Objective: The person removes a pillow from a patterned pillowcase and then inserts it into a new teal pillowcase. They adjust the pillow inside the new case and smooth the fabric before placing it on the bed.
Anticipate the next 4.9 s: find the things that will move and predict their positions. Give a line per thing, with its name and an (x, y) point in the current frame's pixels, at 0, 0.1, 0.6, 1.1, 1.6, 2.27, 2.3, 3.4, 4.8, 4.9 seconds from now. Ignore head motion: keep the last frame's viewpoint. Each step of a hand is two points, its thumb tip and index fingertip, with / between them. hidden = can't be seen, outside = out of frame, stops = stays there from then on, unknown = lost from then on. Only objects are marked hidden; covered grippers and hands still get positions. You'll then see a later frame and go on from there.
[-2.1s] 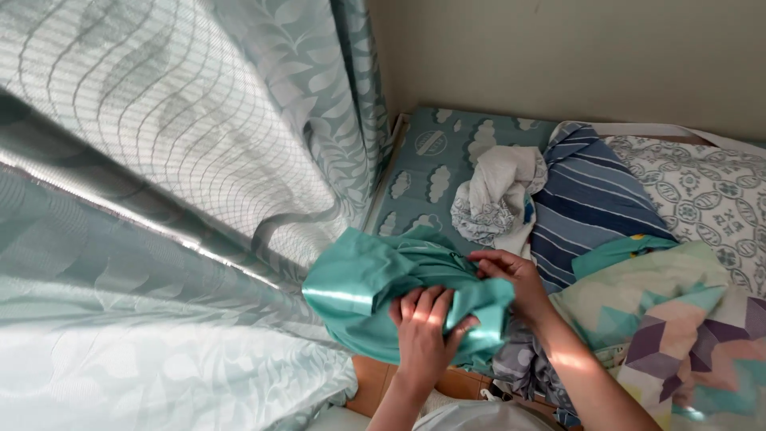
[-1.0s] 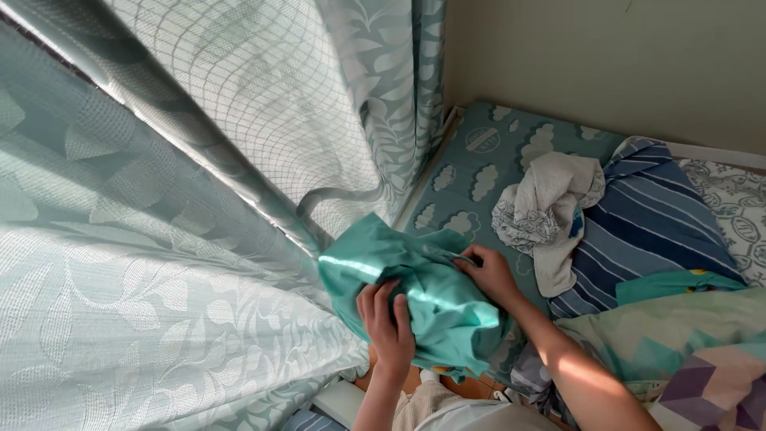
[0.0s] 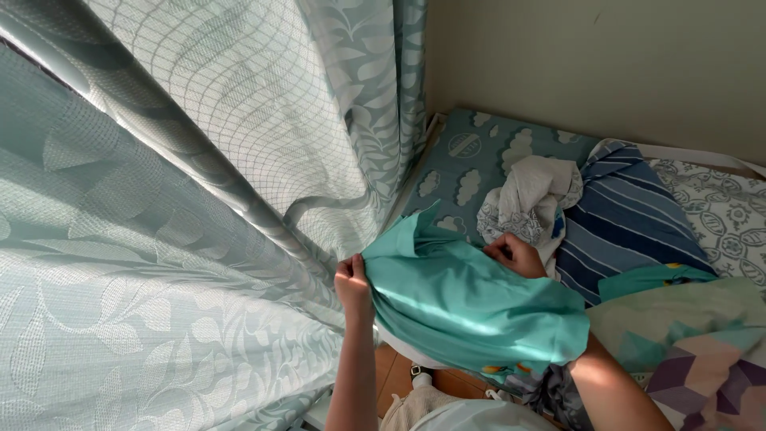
teal pillowcase: (467, 297) (471, 289) (471, 268) (477, 273) (522, 279) (509, 294) (506, 294) (524, 288) (494, 313) (493, 315)
white pillow: (413, 351) (414, 347) (436, 334) (426, 337) (436, 327) (436, 336) (436, 336) (439, 328) (423, 341) (423, 341)
left hand: (355, 255)/(360, 259) (365, 252)/(365, 251) (413, 252)/(396, 235) (389, 252)/(389, 246) (419, 259)/(421, 262) (411, 259)/(420, 258) (410, 260)/(418, 259) (426, 254)/(433, 251) (417, 254)/(419, 249) (414, 252)/(412, 248)
right hand: (488, 251)/(490, 250) (495, 247)/(495, 246) (468, 269)/(475, 246) (461, 307)/(471, 308) (454, 263)/(463, 244) (497, 275)/(500, 262) (503, 268)/(507, 254) (463, 305)/(467, 303) (466, 265)/(459, 251) (465, 267)/(463, 252)

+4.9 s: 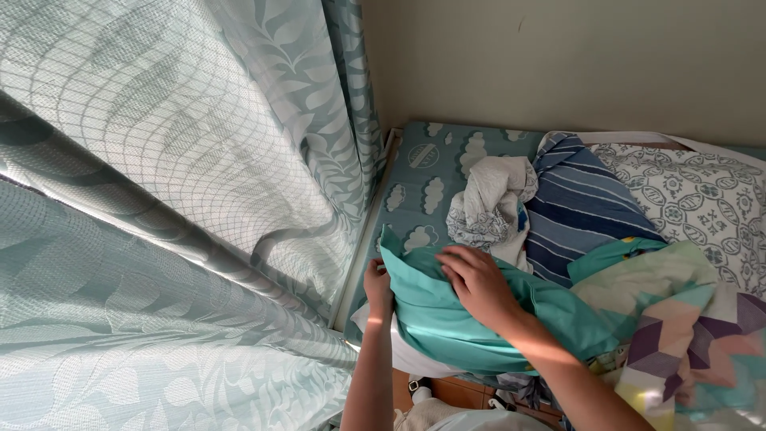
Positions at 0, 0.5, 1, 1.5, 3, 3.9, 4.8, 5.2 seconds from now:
teal pillowcase: (479, 314) (489, 279) (495, 272) (486, 264) (367, 282) (368, 285) (373, 288) (383, 283)
white pillow: (416, 353) (427, 339) (438, 338) (440, 332) (382, 351) (431, 350) (409, 350) (416, 347)
left hand: (394, 266)/(391, 262) (393, 270)/(389, 265) (420, 287)/(418, 281) (452, 258)/(449, 238) (427, 338)/(431, 328) (406, 303)/(405, 285) (429, 241)/(421, 249) (426, 228)/(421, 235)
right hand: (442, 273)/(437, 258) (436, 290)/(439, 280) (445, 279)/(449, 272) (470, 292)/(473, 282) (461, 274)/(452, 271) (439, 259)/(436, 252) (477, 297)/(485, 284) (457, 309)/(464, 304)

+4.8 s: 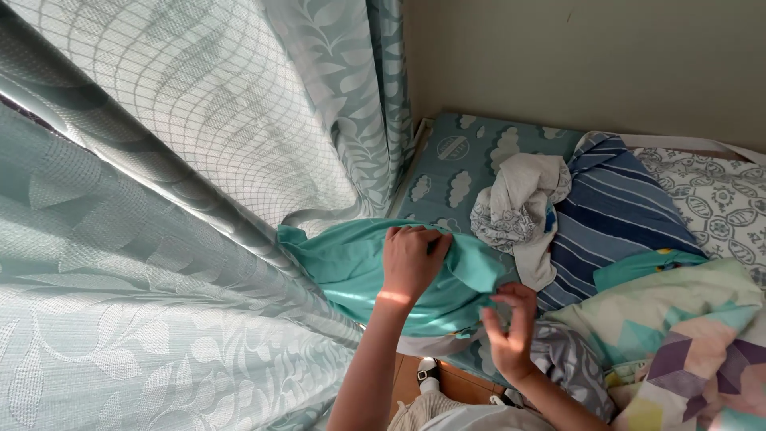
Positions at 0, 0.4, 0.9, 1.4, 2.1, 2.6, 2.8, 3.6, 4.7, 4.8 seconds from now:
teal pillowcase: (389, 278) (400, 274) (403, 272) (392, 264) (394, 265) (426, 264) (427, 255) (484, 173) (488, 178) (489, 178)
white pillow: (419, 344) (426, 341) (435, 341) (445, 343) (443, 341) (403, 338) (414, 332) (455, 244) (462, 253) (463, 252)
left hand: (450, 237)/(441, 244) (447, 223)/(442, 230) (451, 232)/(442, 229) (435, 285)/(437, 271) (436, 292)/(436, 280) (495, 301)/(502, 284) (518, 268)/(517, 254) (450, 315)/(446, 309) (449, 248)/(445, 240) (448, 245)/(443, 232)
right hand: (494, 298)/(503, 286) (472, 308)/(480, 304) (493, 261)/(485, 250) (481, 267)/(483, 269) (478, 274)/(481, 273) (521, 284)/(515, 278) (527, 287)/(523, 278) (483, 289)/(486, 276) (485, 259)/(492, 259) (478, 258)/(489, 256)

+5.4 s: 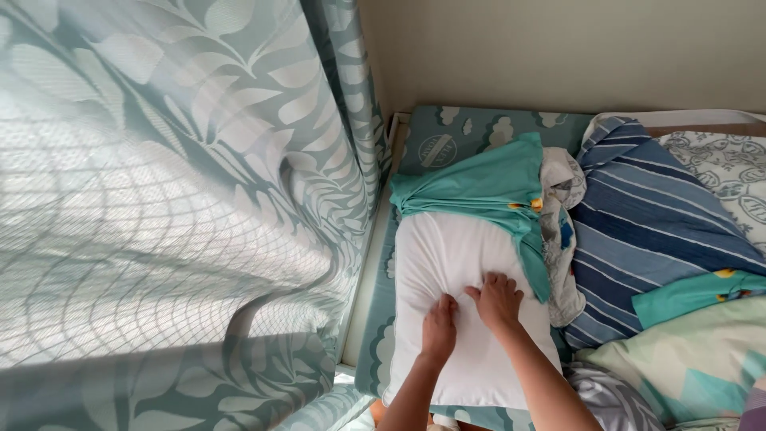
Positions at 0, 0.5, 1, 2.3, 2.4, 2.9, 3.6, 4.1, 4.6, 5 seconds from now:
teal pillowcase: (481, 188) (509, 193) (589, 249) (585, 303) (588, 308) (633, 329) (416, 341) (401, 350) (467, 328) (481, 355)
white pillow: (467, 287) (477, 290) (521, 340) (510, 401) (508, 408) outside outside outside (633, 412) (697, 350)
left hand: (449, 307)/(452, 306) (430, 280)/(407, 263) (504, 285)/(483, 261) (504, 362)/(510, 343) (504, 363)/(512, 349) (522, 395)/(521, 387) (485, 413)/(472, 400) (323, 351)/(308, 331) (288, 290)/(283, 275) (515, 377)/(469, 315)
right hand: (466, 288)/(486, 280) (510, 336)/(522, 351) (538, 393)/(544, 400) (530, 401)/(527, 393) (528, 392)/(530, 389) (573, 303)/(591, 294) (600, 301)/(611, 296) (583, 375)/(579, 359) (716, 351)/(708, 344) (535, 313)/(532, 312)

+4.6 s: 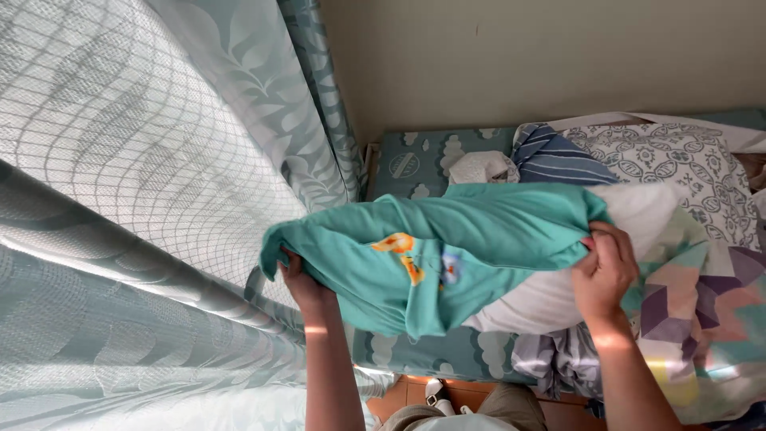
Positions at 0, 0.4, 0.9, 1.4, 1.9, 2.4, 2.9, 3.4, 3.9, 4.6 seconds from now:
teal pillowcase: (431, 254) (446, 282) (407, 291) (415, 300) (425, 321) (416, 346) (446, 355) (460, 359) (466, 364) (539, 353)
white pillow: (545, 287) (582, 244) (536, 245) (518, 223) (493, 224) (479, 236) (472, 238) (485, 229) (493, 235) (437, 247)
left hand: (297, 248)/(292, 238) (473, 296)/(435, 254) (422, 274)/(411, 259) (396, 284)/(386, 267) (467, 319)/(455, 285) (471, 314)/(458, 313) (467, 318)/(451, 315) (466, 269)/(429, 236) (461, 264)/(450, 275) (464, 332)/(449, 337)
right hand: (590, 240)/(583, 233) (479, 241)/(477, 242) (456, 303)/(457, 293) (488, 318)/(489, 315) (491, 315)/(487, 312) (506, 332)/(506, 326) (507, 318)/(514, 315) (495, 340)/(521, 344) (496, 349)/(521, 350) (557, 278)/(551, 287)

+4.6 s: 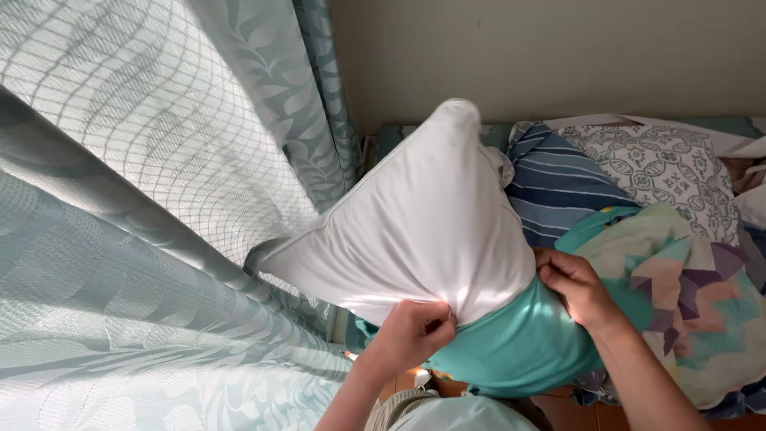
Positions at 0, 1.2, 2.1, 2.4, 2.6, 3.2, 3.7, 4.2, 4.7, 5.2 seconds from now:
teal pillowcase: (521, 341) (503, 315) (456, 339) (456, 349) (455, 352) (468, 359) (436, 343) (437, 354) (414, 324) (407, 323)
white pillow: (425, 239) (451, 201) (435, 250) (424, 264) (424, 267) (423, 282) (474, 272) (506, 290) (519, 294) (532, 282)
left hand: (449, 321)/(435, 325) (463, 275)/(461, 263) (502, 285)/(464, 216) (491, 272)/(459, 223) (484, 271)/(461, 233) (473, 285)/(470, 249) (465, 333)/(479, 314) (410, 307)/(406, 308) (404, 271)/(407, 270) (413, 263)/(406, 262)
right hand: (539, 271)/(534, 279) (541, 274)/(538, 264) (498, 290)/(492, 287) (517, 291)/(510, 283) (500, 306)/(497, 298) (523, 278)/(515, 273) (425, 282)/(432, 219) (455, 293)/(443, 223) (511, 294)/(454, 280) (509, 288)/(468, 266)

